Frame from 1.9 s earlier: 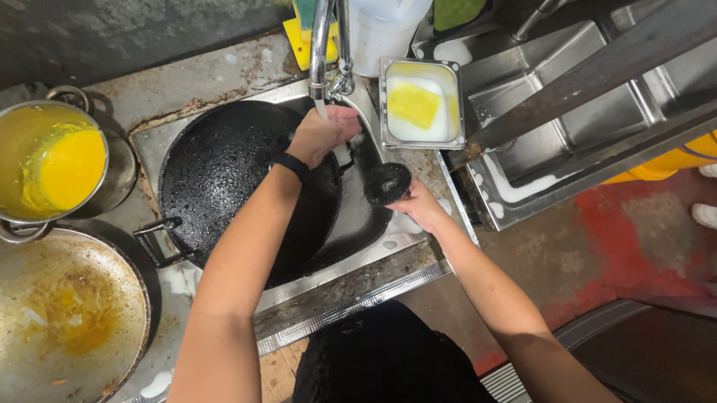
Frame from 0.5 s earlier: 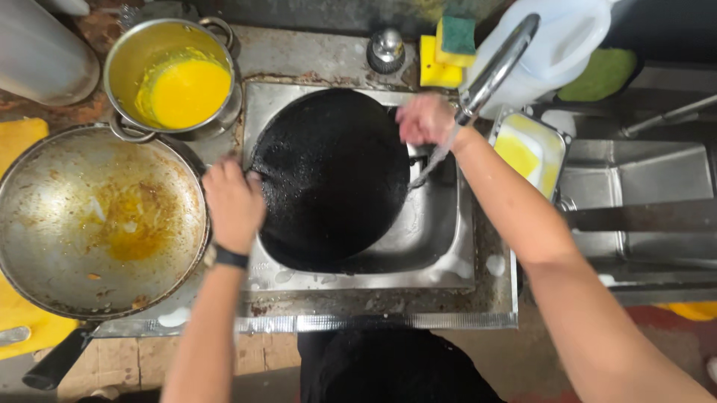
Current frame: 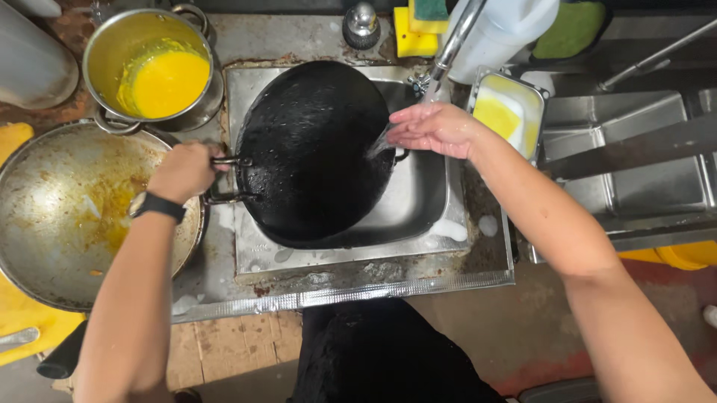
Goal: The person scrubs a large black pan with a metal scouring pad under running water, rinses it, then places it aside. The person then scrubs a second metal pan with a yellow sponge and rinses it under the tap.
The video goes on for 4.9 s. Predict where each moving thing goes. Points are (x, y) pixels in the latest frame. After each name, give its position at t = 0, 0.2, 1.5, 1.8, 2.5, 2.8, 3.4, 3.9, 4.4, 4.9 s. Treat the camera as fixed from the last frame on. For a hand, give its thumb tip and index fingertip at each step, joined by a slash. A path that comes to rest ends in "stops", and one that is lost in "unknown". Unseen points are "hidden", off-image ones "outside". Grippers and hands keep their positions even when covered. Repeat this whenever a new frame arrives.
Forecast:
large black two-handled wok: (316, 154) (326, 137) (329, 171) (338, 176) (328, 181) (335, 184) (346, 176) (404, 159) (363, 179) (360, 172)
left hand: (219, 166)/(223, 158) (230, 150)/(237, 138) (259, 195)/(268, 191) (283, 207)/(292, 196) (440, 119)/(444, 131) (416, 125)/(420, 131) (430, 111)/(436, 116) (465, 84)/(466, 87) (449, 162)/(447, 170) (441, 228)/(444, 213)
right hand: (412, 127)/(395, 120) (422, 120)/(410, 115) (371, 231)/(375, 227) (397, 131)/(398, 131) (395, 159)/(402, 138) (421, 161)/(422, 160) (448, 148)/(449, 151) (465, 101)/(476, 96) (433, 200)/(428, 195) (399, 103)/(405, 116)

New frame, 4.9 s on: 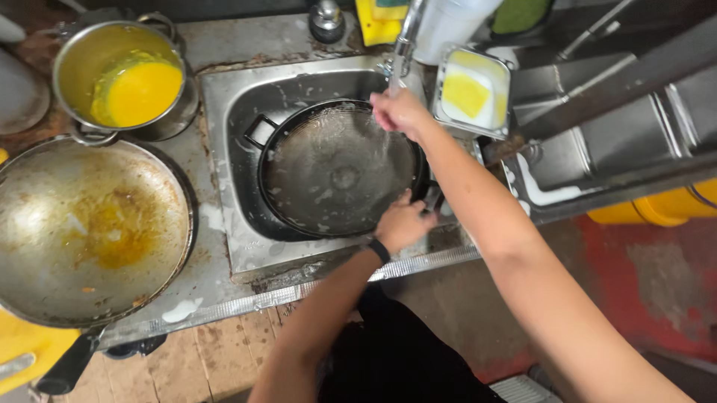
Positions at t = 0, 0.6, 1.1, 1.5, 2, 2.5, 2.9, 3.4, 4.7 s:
large black two-handled wok: (342, 170) (344, 176) (365, 192) (321, 191) (325, 180) (311, 172) (323, 185) (342, 194) (363, 153)
left hand: (426, 215)/(428, 201) (446, 220)/(434, 209) (402, 261)/(405, 230) (283, 264)/(281, 263) (252, 236)/(256, 231) (335, 230)/(331, 219) (335, 239)/(334, 241) (294, 242)/(297, 243) (305, 246)/(322, 228)
right hand: (370, 97)/(377, 109) (357, 99)/(359, 117) (367, 99)/(363, 114) (350, 106)/(343, 124) (365, 212)/(364, 183) (335, 160)/(330, 140) (370, 130)/(371, 124) (422, 135)/(425, 129) (440, 82)/(443, 70)

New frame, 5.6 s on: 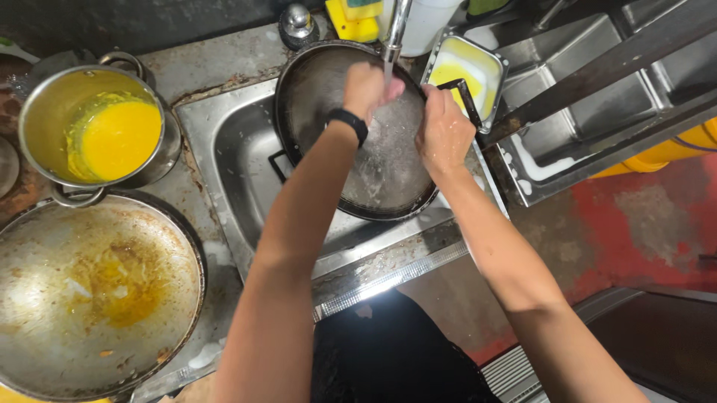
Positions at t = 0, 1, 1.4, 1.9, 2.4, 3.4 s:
large black two-handled wok: (361, 132) (319, 139) (316, 139) (310, 142) (325, 149) (326, 147)
left hand: (381, 65)/(390, 71) (350, 65)/(350, 64) (341, 70)/(342, 64) (290, 55)/(291, 52) (374, 24)/(377, 51) (382, 62)/(378, 59)
right hand: (430, 111)/(427, 87) (353, 95)/(349, 113) (386, 125)/(393, 129) (383, 98)/(384, 89) (388, 107)/(389, 99) (394, 83)/(407, 78)

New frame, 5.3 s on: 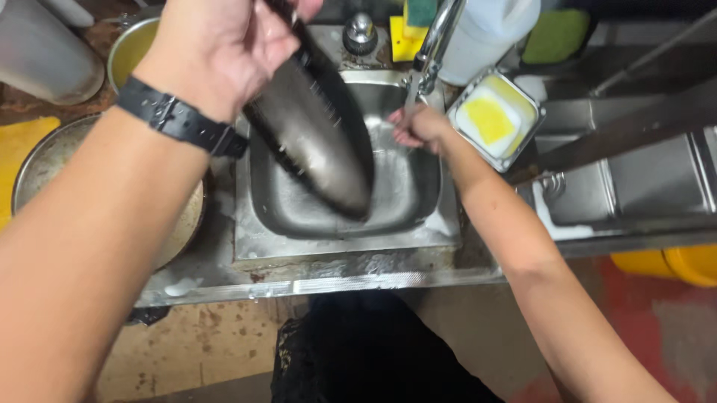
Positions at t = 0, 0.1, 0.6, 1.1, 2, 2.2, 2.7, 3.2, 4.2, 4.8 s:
large black two-handled wok: (308, 118) (302, 135) (269, 180) (247, 242) outside outside outside (46, 382) outside hidden
left hand: outside outside (182, 78)/(184, 111) (189, 152)/(232, 180) outside outside outside outside outside (55, 365)/(60, 358)
right hand: (399, 112)/(392, 115) (390, 115)/(382, 115) (401, 74)/(403, 64) (356, 84)/(361, 74) outside outside outside (55, 329)/(69, 338) outside (45, 327)/(46, 339)

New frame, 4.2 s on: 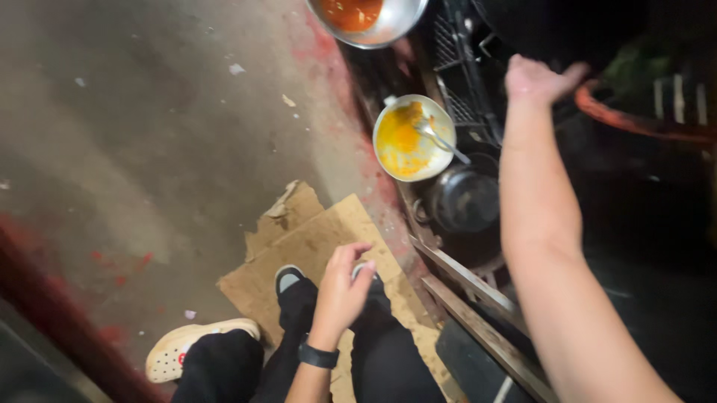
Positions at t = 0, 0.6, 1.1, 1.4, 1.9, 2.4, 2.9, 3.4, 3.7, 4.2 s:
greasy silver pan with black handle: (670, 336) (670, 336) (670, 336) (670, 336) outside outside outside outside stops
left hand: (370, 269)/(367, 252) (368, 226)/(370, 221) (464, 272)/(464, 270) (532, 369)/(531, 378) outside outside outside outside outside outside
right hand: (583, 75)/(547, 65) (394, 194)/(379, 195) (516, 296)/(505, 287) outside outside outside outside outside outside outside

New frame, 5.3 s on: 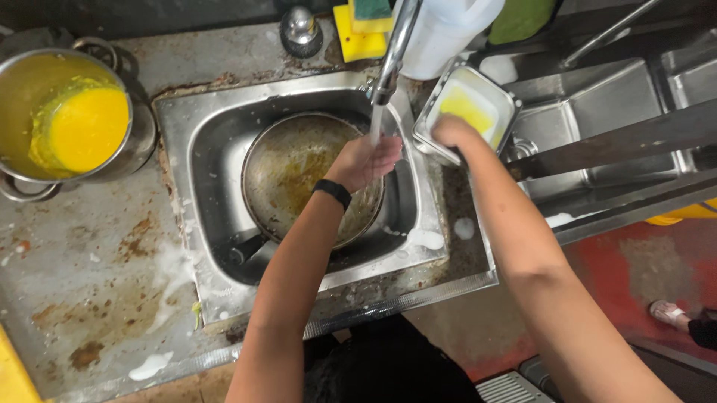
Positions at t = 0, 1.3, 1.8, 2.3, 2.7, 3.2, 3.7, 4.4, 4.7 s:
left hand: (376, 131)/(398, 141) (273, 178)/(311, 158) (306, 184)/(308, 169) (291, 156)/(304, 154) (366, 145)/(378, 150) (383, 146)/(369, 135) (393, 172)/(394, 176) (361, 159)/(356, 168) (365, 168)/(361, 170)
right hand: (437, 130)/(439, 135) (311, 124)/(275, 123) (311, 102)/(262, 86) (288, 167)/(274, 145) (368, 135)/(362, 153) (371, 134)/(349, 149) (351, 108)/(341, 121) (438, 234)/(440, 182) (429, 250)/(465, 202)

